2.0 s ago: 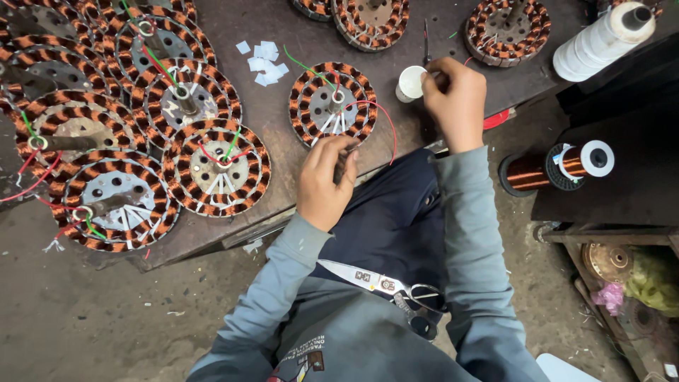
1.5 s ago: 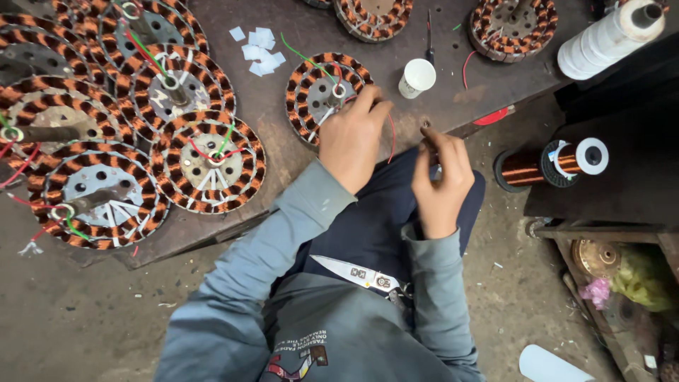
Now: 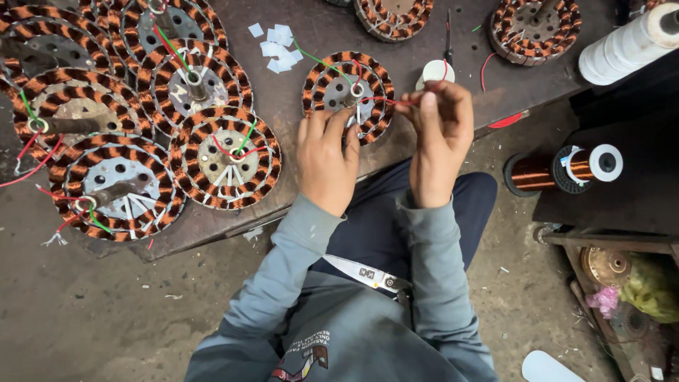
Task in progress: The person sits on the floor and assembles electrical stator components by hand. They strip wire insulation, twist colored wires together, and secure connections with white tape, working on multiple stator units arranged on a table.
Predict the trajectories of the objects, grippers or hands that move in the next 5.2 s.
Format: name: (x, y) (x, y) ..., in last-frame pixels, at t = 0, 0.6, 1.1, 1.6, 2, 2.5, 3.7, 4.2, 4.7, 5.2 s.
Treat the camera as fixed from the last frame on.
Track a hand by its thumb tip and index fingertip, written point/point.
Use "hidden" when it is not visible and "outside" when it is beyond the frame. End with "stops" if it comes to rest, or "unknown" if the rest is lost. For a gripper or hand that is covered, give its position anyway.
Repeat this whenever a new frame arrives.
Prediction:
copper-wound stator with red and green leads: (348, 98) (355, 89) (364, 90) (362, 95) (354, 93) stops
left hand: (355, 128)/(352, 108) (374, 130)/(373, 107) (362, 147)/(387, 122) (361, 132)/(363, 111) (344, 128)/(345, 110) (344, 133)/(340, 117) (345, 134)/(342, 116) (344, 131)/(340, 114) stops
right hand: (430, 98)/(430, 87) (430, 43)/(430, 35) (394, 46)/(395, 38) (383, 154)/(389, 151) (372, 131)/(376, 140) (366, 128)/(371, 135) (365, 136)/(370, 128) (360, 130)/(367, 125) (359, 132)/(368, 126) (357, 125)/(367, 122)

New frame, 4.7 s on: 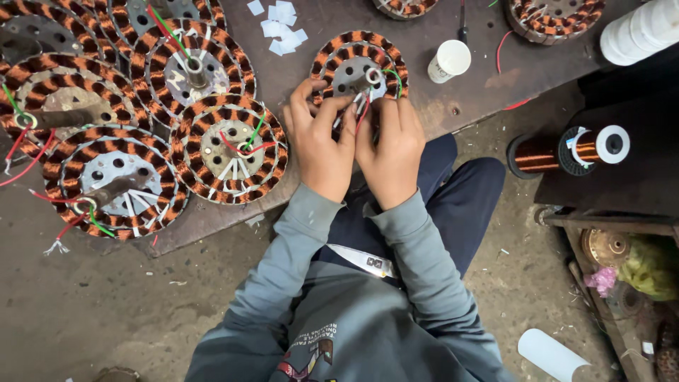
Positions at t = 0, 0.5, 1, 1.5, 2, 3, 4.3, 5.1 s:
right hand: (366, 115)/(376, 109) (364, 107)/(375, 104) (367, 108)/(377, 109) (369, 110)/(376, 105) (370, 106)/(379, 103) (372, 106)/(378, 103) (371, 103)/(381, 92) (375, 107)/(387, 96)

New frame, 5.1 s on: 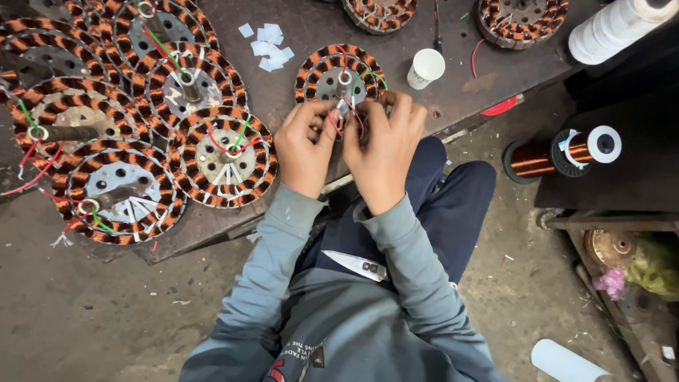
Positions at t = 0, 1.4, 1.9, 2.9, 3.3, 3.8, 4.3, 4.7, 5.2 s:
left hand: (336, 114)/(331, 105) (342, 107)/(334, 101) (349, 131)/(346, 108) (347, 129)/(338, 122) (340, 132)/(337, 123) (339, 131)/(337, 124) (341, 125)/(332, 125) (342, 134)/(333, 133) (341, 137)/(333, 134)
right hand: (354, 119)/(363, 109) (354, 111)/(365, 103) (352, 102)/(359, 100) (359, 113)/(370, 82) (358, 110)/(367, 87) (354, 102)/(365, 79) (374, 121)/(386, 109) (354, 117)/(368, 117) (350, 132)/(364, 123)

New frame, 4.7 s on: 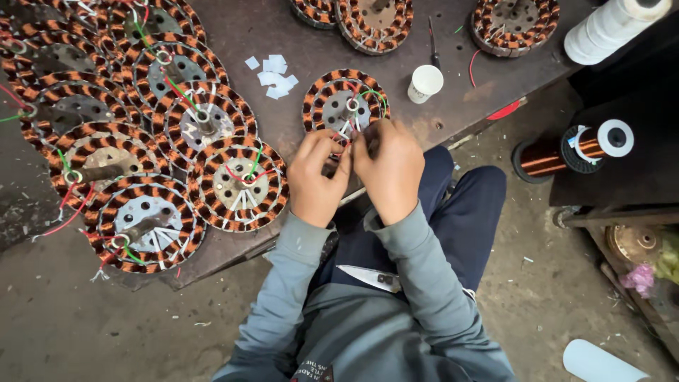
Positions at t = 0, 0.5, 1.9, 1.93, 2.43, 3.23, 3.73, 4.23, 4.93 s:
copper-wound stator with red and green leads: (346, 110) (345, 104) (345, 112) (345, 113) (348, 111) (354, 116) (358, 146) (360, 152) (360, 143)
left hand: (346, 151)/(337, 151) (346, 154)/(338, 152) (348, 165)/(338, 158) (348, 165)/(339, 158) (357, 165)/(346, 157) (360, 163)/(349, 159) (352, 160)/(343, 155) (355, 159)/(346, 156) (360, 161)/(350, 158)
right hand: (356, 134)/(369, 133) (354, 148)/(366, 139) (354, 141)/(362, 130) stops

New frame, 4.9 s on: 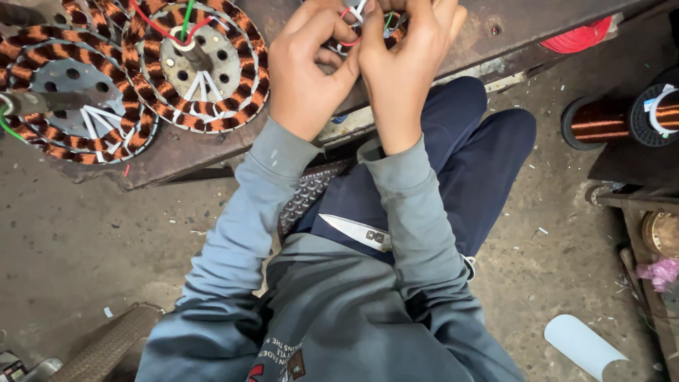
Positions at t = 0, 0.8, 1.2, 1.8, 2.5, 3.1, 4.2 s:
copper-wound stator with red and green leads: (366, 15) outside outside outside outside outside outside
left hand: (362, 44)/(348, 36) (360, 43)/(350, 29) (354, 5)/outside outside outside outside outside
right hand: (372, 4)/(387, 10) outside outside outside outside outside outside

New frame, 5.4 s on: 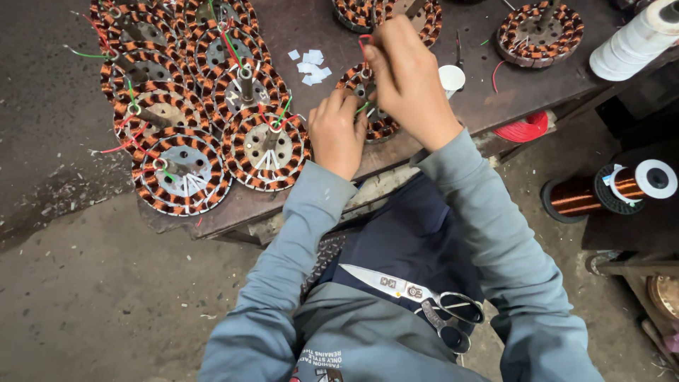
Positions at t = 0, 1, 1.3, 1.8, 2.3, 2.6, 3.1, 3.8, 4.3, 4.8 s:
copper-wound stator with red and green leads: (370, 103) (350, 98) (341, 97) (355, 100) (358, 101) (353, 90) (364, 85) (375, 87) (384, 87) (382, 88)
left hand: (363, 116)/(358, 104) (366, 101)/(349, 78) (369, 97)/(356, 78) (370, 103)/(371, 94) (385, 107)/(380, 97) (378, 108)/(373, 97) (366, 116)/(367, 96) (382, 138)/(385, 119) (367, 113)/(366, 106) (369, 113)/(368, 107)
right hand: (369, 49)/(377, 43) (361, 70)/(365, 62) (376, 68)/(373, 61) (400, 90)/(397, 84) (385, 94)/(384, 87) (390, 73)/(394, 68) (398, 92)/(396, 95) (391, 95)/(394, 101) (395, 94)/(406, 94) (389, 93)/(386, 87)

